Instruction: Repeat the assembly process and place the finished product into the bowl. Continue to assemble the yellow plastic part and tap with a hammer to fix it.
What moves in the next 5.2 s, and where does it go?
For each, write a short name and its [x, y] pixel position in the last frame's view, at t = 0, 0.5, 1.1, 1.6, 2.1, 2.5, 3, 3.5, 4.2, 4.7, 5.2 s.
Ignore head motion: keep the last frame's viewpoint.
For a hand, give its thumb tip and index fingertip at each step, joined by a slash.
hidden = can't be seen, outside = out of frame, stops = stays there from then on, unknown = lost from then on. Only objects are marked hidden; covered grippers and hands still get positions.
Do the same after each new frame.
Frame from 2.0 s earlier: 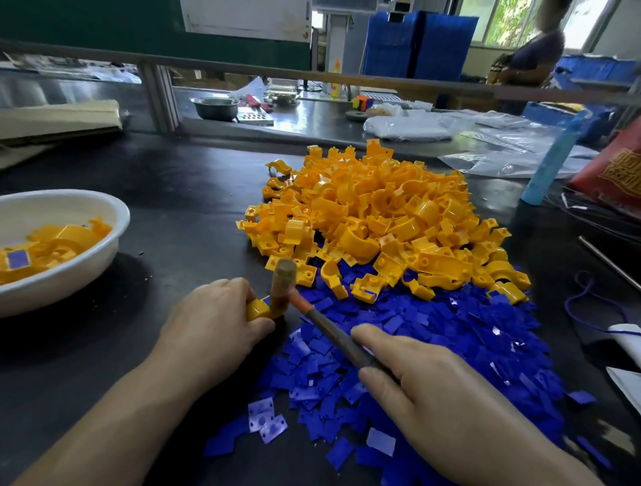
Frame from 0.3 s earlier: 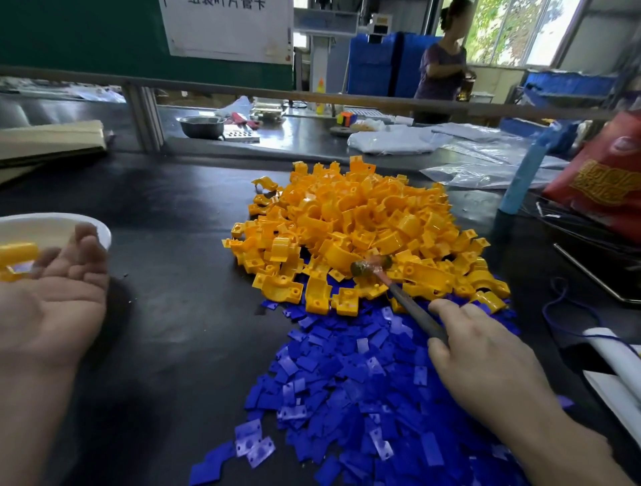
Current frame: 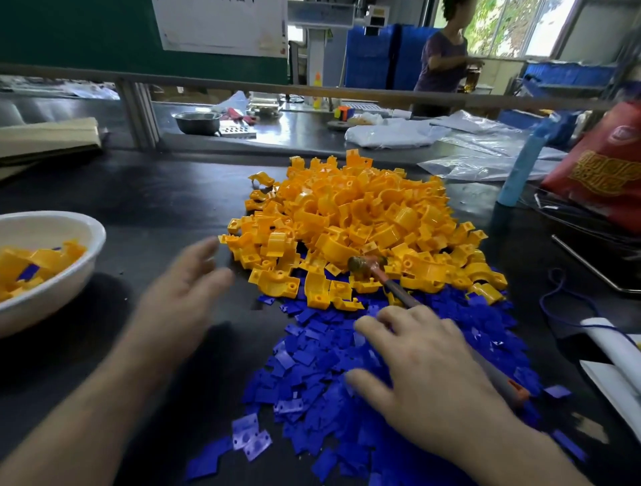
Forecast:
small hammer: [406, 299] [406, 299] [406, 299] [406, 299] [406, 299] [406, 299] [406, 299] [406, 299] [406, 299] [415, 307] [403, 283]
yellow plastic clamp: [276, 284] [297, 301] [296, 310] [327, 339] [339, 360] [339, 356] [343, 360] [345, 365] [340, 367] [241, 336] [244, 322]
blue plastic label: hidden hidden hidden hidden [348, 332] [354, 321] [346, 329] [347, 330] [345, 332] [253, 318] [254, 313]
left hand: [227, 263]/[221, 225] [304, 334]/[293, 305] [304, 314]/[298, 324] [327, 343]/[327, 312] [358, 355]/[342, 319] [339, 349]/[344, 318] [358, 355]/[354, 323] [337, 334]/[357, 321] [334, 330]/[353, 322] [243, 297]/[252, 301] [264, 334]/[237, 316]
right hand: [340, 368]/[347, 309] [345, 360]/[337, 343] [347, 338]/[342, 339] [374, 316]/[357, 307] [353, 329]/[344, 325] [356, 328]/[353, 319] [350, 331]/[348, 315] [359, 334]/[343, 321] [347, 334]/[338, 322] [406, 319]/[410, 287] [414, 304]/[402, 307]

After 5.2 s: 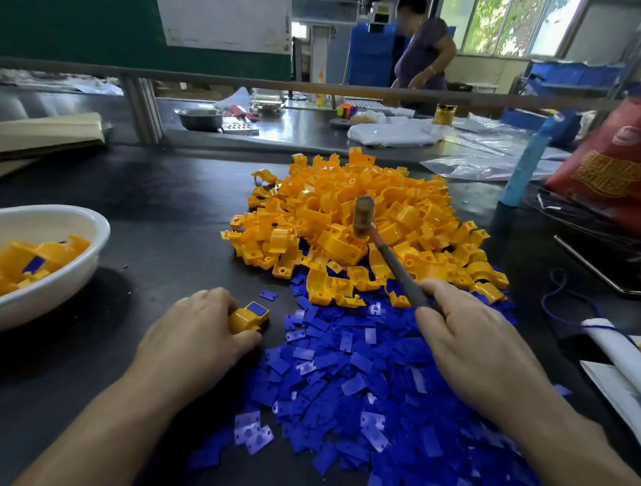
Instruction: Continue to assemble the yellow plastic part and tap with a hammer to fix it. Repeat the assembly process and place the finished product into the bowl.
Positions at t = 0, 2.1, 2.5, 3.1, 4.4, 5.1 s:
small hammer: [406, 281] [411, 292] [424, 302] stops
yellow plastic clamp: [319, 285] [319, 285] [316, 276] [328, 327] [332, 358] [333, 371]
right hand: [416, 301]/[404, 305] [408, 307]/[404, 289] [311, 298]/[302, 271] [328, 322]/[318, 309] [350, 330]/[340, 334] [346, 330]/[339, 315]

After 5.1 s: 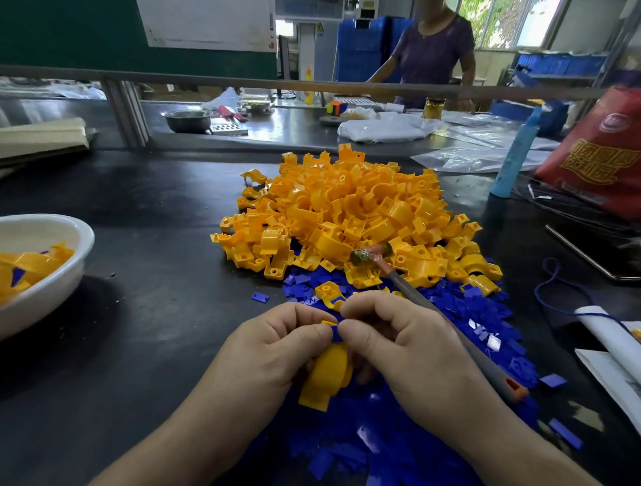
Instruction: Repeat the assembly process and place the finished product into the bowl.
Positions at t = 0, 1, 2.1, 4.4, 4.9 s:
small hammer: [421, 301] [421, 301] [368, 277] [363, 321] [363, 321]
yellow plastic clamp: [325, 373] [328, 377] [237, 323] hidden hidden
blue plastic label: [335, 333] [334, 333] [244, 318] hidden hidden
left hand: [325, 331]/[342, 323] [327, 333]/[342, 326] [257, 329]/[234, 309] [97, 232]/[133, 229] [282, 293]/[283, 274]
right hand: [338, 330]/[330, 315] [336, 327]/[329, 327] [377, 301]/[359, 282] [336, 291]/[330, 264] [356, 287]/[340, 249]

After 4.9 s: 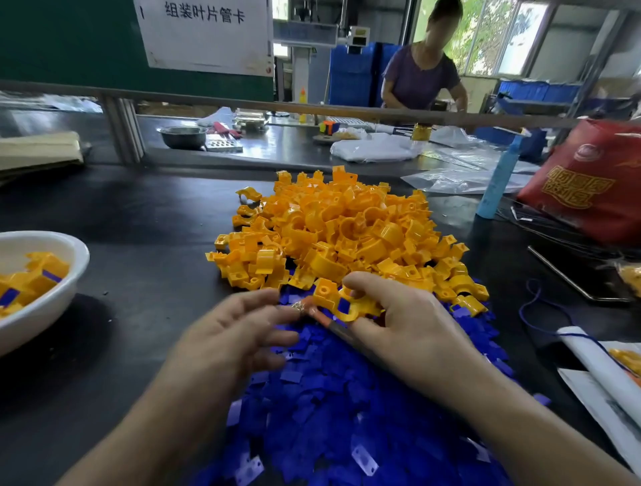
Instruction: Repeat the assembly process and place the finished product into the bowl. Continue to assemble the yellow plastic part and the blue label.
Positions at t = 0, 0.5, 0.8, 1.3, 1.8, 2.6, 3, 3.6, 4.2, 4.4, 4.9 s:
small hammer: [351, 339] [351, 339] [351, 339] [351, 339] [351, 339] [351, 339] [351, 339] [351, 339] [351, 339] [351, 339] [362, 349]
yellow plastic clamp: [340, 299] [335, 324] [350, 332] [322, 316] [319, 320] [333, 343] [335, 354] [342, 357] [338, 387] [339, 393] [236, 354]
blue plastic label: hidden hidden hidden hidden hidden hidden hidden [342, 330] [335, 346] [336, 349] [246, 323]
yellow plastic clamp: hidden [309, 349] [302, 353] [291, 360] [289, 380] stops
left hand: [280, 316]/[280, 295] [347, 339]/[353, 316] [343, 346]/[347, 310] [294, 314]/[315, 314] [304, 328]/[307, 320] [321, 336]/[325, 322] [327, 342]/[331, 335] [338, 346]/[339, 329] [327, 350]/[344, 329] [328, 355]/[345, 334] [237, 312]/[245, 315]
right hand: [350, 309]/[335, 272] [335, 316]/[295, 327] [349, 322]/[305, 324] [336, 353]/[319, 332] [363, 345]/[344, 332] [370, 331]/[358, 300] [364, 325]/[344, 312] [351, 332]/[345, 328] [345, 352]/[331, 330] [342, 351]/[332, 335] [375, 338]/[383, 297]

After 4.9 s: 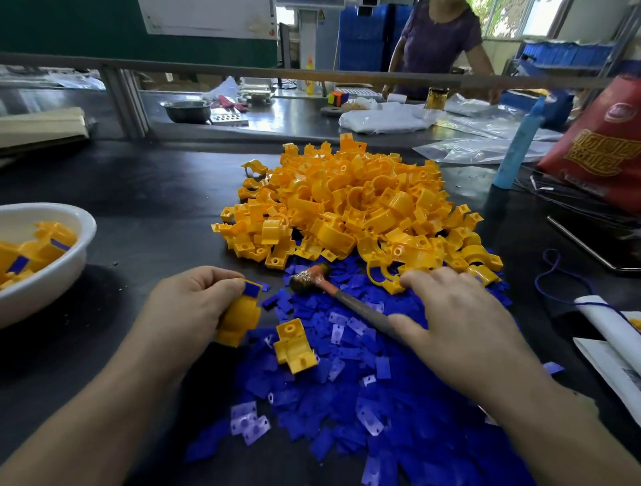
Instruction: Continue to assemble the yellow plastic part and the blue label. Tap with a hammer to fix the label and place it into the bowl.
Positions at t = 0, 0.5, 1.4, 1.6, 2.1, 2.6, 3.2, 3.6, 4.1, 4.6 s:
small hammer: [369, 315] [371, 292] [309, 299] [305, 309] [373, 295] [385, 304] stops
yellow plastic clamp: [239, 316] [238, 308] [240, 303] [240, 304] [126, 215] [109, 249] [86, 294] [78, 291] [103, 281] [133, 269]
blue plastic label: [251, 290] [248, 297] [249, 295] [249, 295] hidden hidden hidden hidden hidden [110, 273]
yellow plastic clamp: [294, 346] [294, 346] [294, 346] [294, 346] [294, 346] [293, 340] [318, 319] [319, 316] [321, 317] [317, 297]
left hand: [242, 279]/[250, 282] [259, 316]/[234, 297] [252, 301]/[240, 281] [252, 300]/[240, 285] [125, 216]/[142, 228] [100, 222]/[130, 227] [291, 309]/[303, 298] [153, 303]/[147, 278] [46, 227]/[5, 207] [309, 277]/[318, 266]
right hand: [382, 304]/[391, 263] [390, 299]/[388, 306] [338, 319]/[323, 296] [326, 320]/[316, 307] [389, 306]/[387, 274] [298, 353]/[282, 334] [319, 338]/[302, 334] [320, 337]/[306, 334] [318, 338]/[301, 334] [325, 323]/[312, 325]

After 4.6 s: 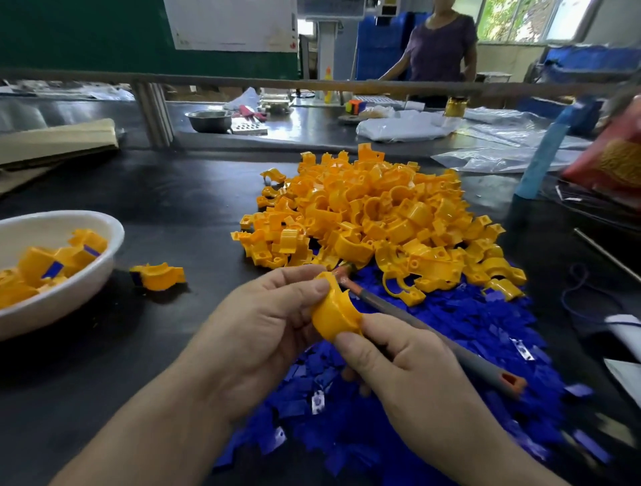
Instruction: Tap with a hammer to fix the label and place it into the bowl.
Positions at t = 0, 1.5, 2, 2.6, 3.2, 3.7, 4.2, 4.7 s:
small hammer: [413, 322] [413, 322] [413, 322] [413, 322] [413, 322] [413, 322] [413, 322] [397, 314]
yellow plastic clamp: [335, 310] [348, 340] [348, 336] [358, 342] [350, 347] [355, 358] [327, 339] [254, 333]
blue plastic label: hidden [379, 311] [377, 319] [372, 327] [359, 324] [361, 330] [334, 312] hidden
left hand: [327, 290]/[335, 279] [352, 336]/[346, 305] [356, 330]/[350, 300] [365, 341]/[367, 299] [346, 325]/[361, 302] [349, 328]/[368, 304] [325, 304]/[344, 300] [273, 302]/[246, 291]
right hand: [343, 339]/[329, 338] [371, 320]/[355, 317] [373, 325]/[388, 361] [377, 335]/[385, 373] [367, 328]/[348, 294] [368, 323]/[352, 310] [372, 319]/[363, 291] [406, 322]/[402, 309]

